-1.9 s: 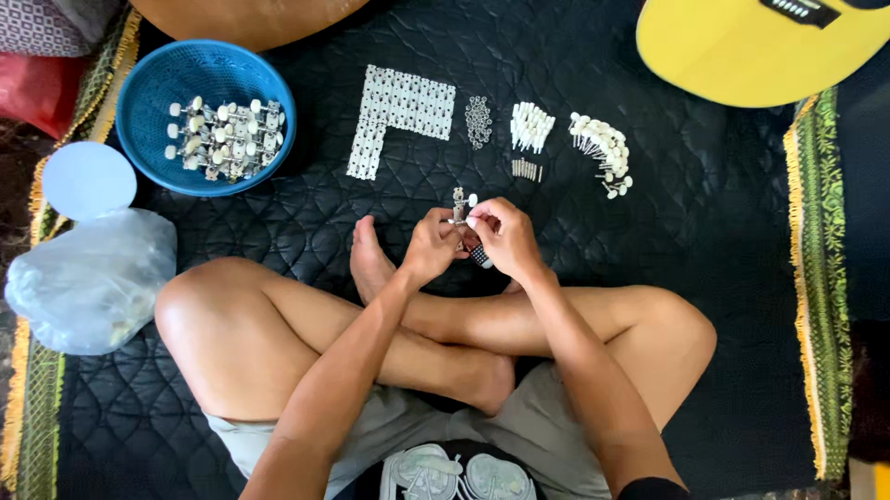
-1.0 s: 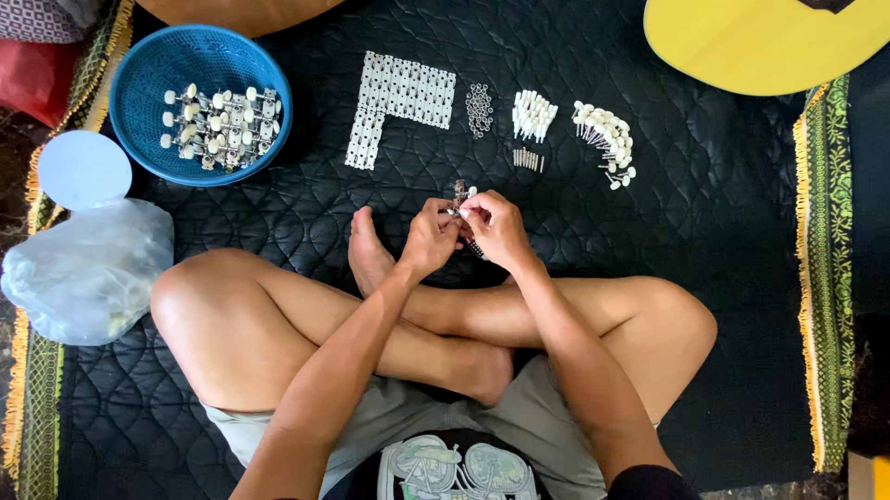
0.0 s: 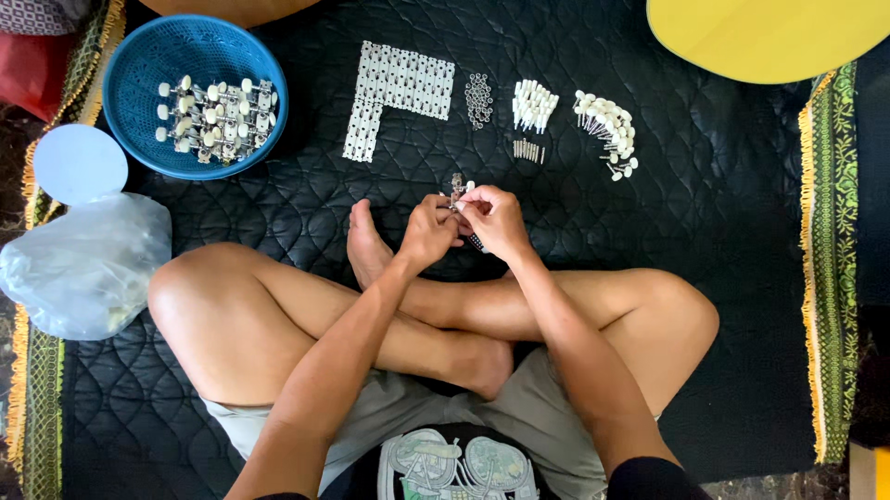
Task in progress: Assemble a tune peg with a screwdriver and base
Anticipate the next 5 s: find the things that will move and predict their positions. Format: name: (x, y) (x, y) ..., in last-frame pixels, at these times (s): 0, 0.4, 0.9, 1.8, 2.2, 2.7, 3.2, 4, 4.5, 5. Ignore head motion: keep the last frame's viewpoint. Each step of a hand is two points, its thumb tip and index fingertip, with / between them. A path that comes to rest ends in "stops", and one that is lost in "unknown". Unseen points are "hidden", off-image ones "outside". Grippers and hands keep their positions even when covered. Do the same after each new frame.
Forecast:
metal tuner base plate with white pegs: (456, 197) (451, 200) (435, 191) (436, 189) (437, 189) (437, 189) (429, 184) (423, 182) stops
stars-and-stripes screwdriver: (473, 237) (473, 237) (471, 213) (481, 196) (478, 196) (478, 199) (478, 206) (473, 203) stops
left hand: (456, 216)/(454, 206) (459, 213)/(454, 205) (442, 200)/(436, 194) (441, 204)/(433, 197) (442, 204)/(434, 196) (434, 204)/(427, 189) (427, 201)/(419, 184) (424, 203)/(413, 187) stops
right hand: (461, 206)/(460, 201) (472, 195)/(467, 189) (474, 227)/(481, 216) (495, 205)/(480, 190) (492, 207)/(480, 191) (482, 205)/(482, 188) (495, 197)/(492, 200) (488, 193)/(482, 194) (486, 200)/(490, 183) (486, 192)/(486, 189)

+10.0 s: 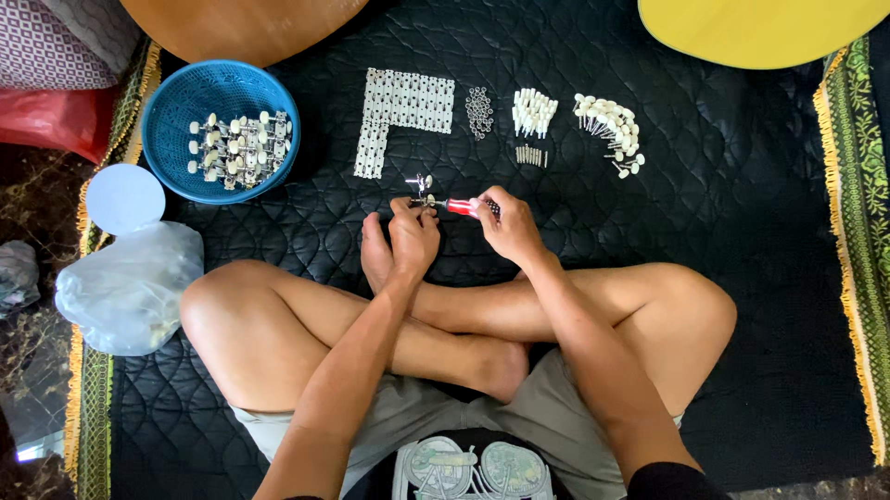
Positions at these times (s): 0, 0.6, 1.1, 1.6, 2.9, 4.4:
metal tuner base plate with white pegs: (421, 196) (425, 198) (425, 198) (426, 200) (403, 182) (444, 207)
stars-and-stripes screwdriver: (466, 207) (468, 208) (469, 210) (470, 213) (482, 202) (494, 212)
left hand: (423, 212)/(411, 200) (426, 213)/(416, 201) (426, 216)/(417, 204) (428, 216)/(419, 205) (404, 187)/(408, 174) (446, 207)/(450, 197)
right hand: (475, 203)/(477, 200) (472, 205)/(471, 197) (468, 211)/(468, 201) (471, 217)/(475, 204) (481, 220)/(501, 203) (474, 224)/(496, 207)

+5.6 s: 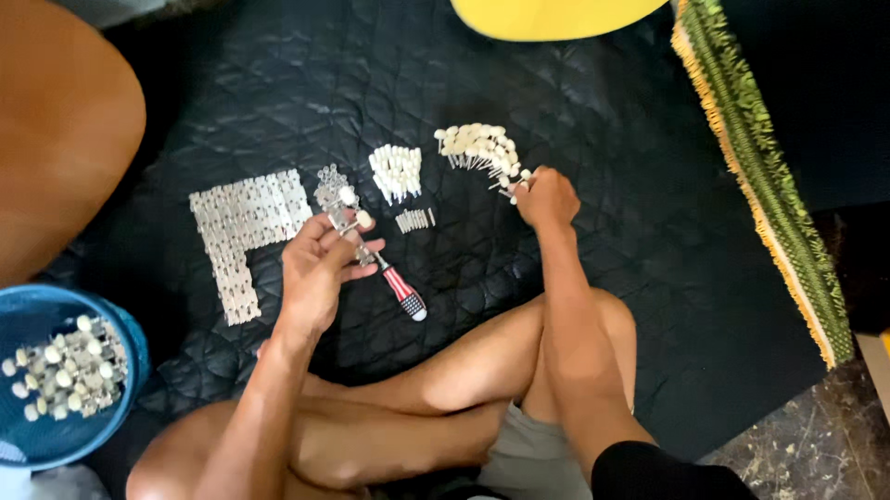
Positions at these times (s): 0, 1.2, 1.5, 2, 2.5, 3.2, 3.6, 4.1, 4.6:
metal tuner base plate with white pegs: (348, 233) (370, 229) (372, 227) (372, 228) (377, 229) (377, 230) (380, 232) (382, 238) (385, 240)
tuning peg with white knob: (523, 181) (439, 216) (407, 239) (399, 242) (395, 251) (396, 254) (402, 253) (403, 261) (404, 265)
left hand: (353, 234)/(352, 216) (374, 234)/(370, 208) (379, 239)/(379, 213) (376, 238)/(381, 213) (380, 242)/(384, 216) (381, 241)/(384, 219) (389, 252)/(386, 216) (385, 257)/(393, 227) (386, 255)/(396, 233)
right hand: (519, 188)/(528, 190) (439, 211)/(432, 212) (414, 239)/(401, 230) (402, 243)/(390, 237) (396, 251)/(388, 247) (397, 252)/(387, 252) (406, 248)/(398, 257) (402, 251)/(395, 263) (402, 256)/(397, 270)

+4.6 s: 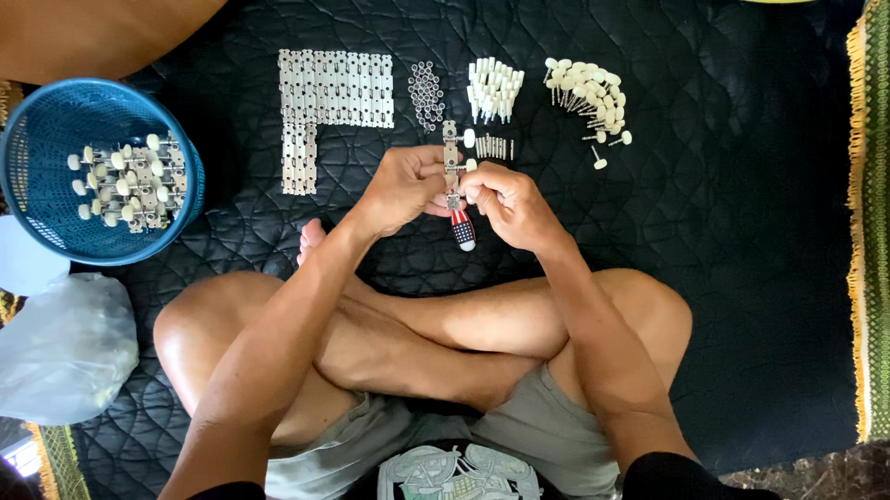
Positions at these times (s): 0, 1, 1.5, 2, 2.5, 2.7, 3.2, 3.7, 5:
metal tuner base plate with white pegs: (452, 164) (443, 156) (440, 156) (446, 158) (439, 147) (442, 149) (450, 159) (446, 156) (448, 216)
tuning peg with white knob: (467, 194) (462, 188) (456, 181) (463, 187) (463, 172) (465, 173) (473, 178) (474, 166) (458, 190)
small metal pin: (512, 149) (512, 149) (512, 149) (514, 154) (480, 164) (469, 184) hidden hidden hidden
left hand: (450, 179)/(464, 160) (447, 177)/(452, 147) (444, 174)/(451, 146) (449, 181)/(458, 152) (451, 163)/(452, 143) (452, 163)/(453, 142) (464, 172)/(466, 152) (461, 168)/(452, 150) (477, 236)/(477, 219)
right hand: (468, 184)/(459, 197) (462, 184)/(454, 192) (540, 146)/(533, 131) (514, 159)/(513, 143) (489, 169)/(480, 154) (474, 181)/(465, 171) (465, 185)/(455, 177) (470, 188)/(459, 181) (474, 196)/(459, 197)

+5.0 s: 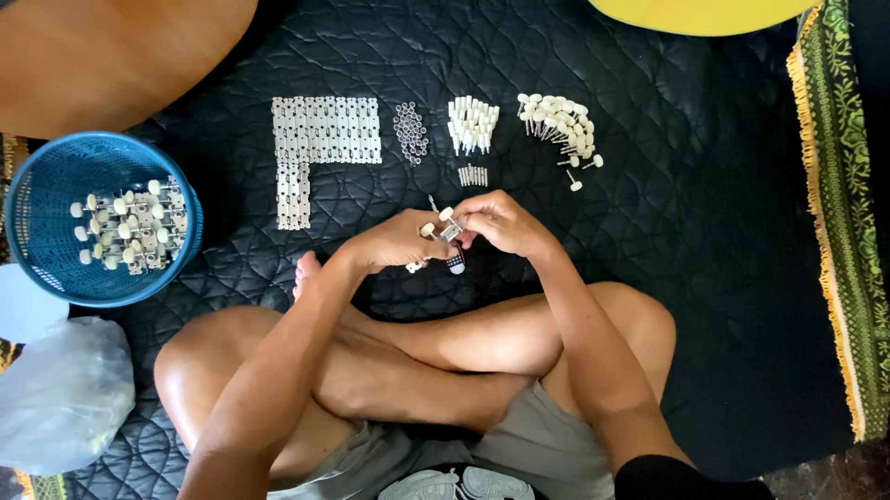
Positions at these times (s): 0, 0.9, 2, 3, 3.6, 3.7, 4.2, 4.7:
metal tuner base plate with white pegs: (438, 240) (388, 168) (383, 148) (430, 192) (429, 199) stops
tuning peg with white knob: (446, 215) (384, 146) (381, 131) (427, 174) stops
left hand: (466, 257)/(466, 242) (398, 170)/(400, 163) (395, 158)/(398, 144) (434, 208)/(437, 194) stops
right hand: (462, 220)/(448, 223) (477, 186)/(470, 181) (419, 179)/(423, 174) (459, 181)/(454, 171) (445, 184)/(433, 178) (446, 186)/(435, 181) (442, 189)/(434, 180) (438, 189)/(436, 173)

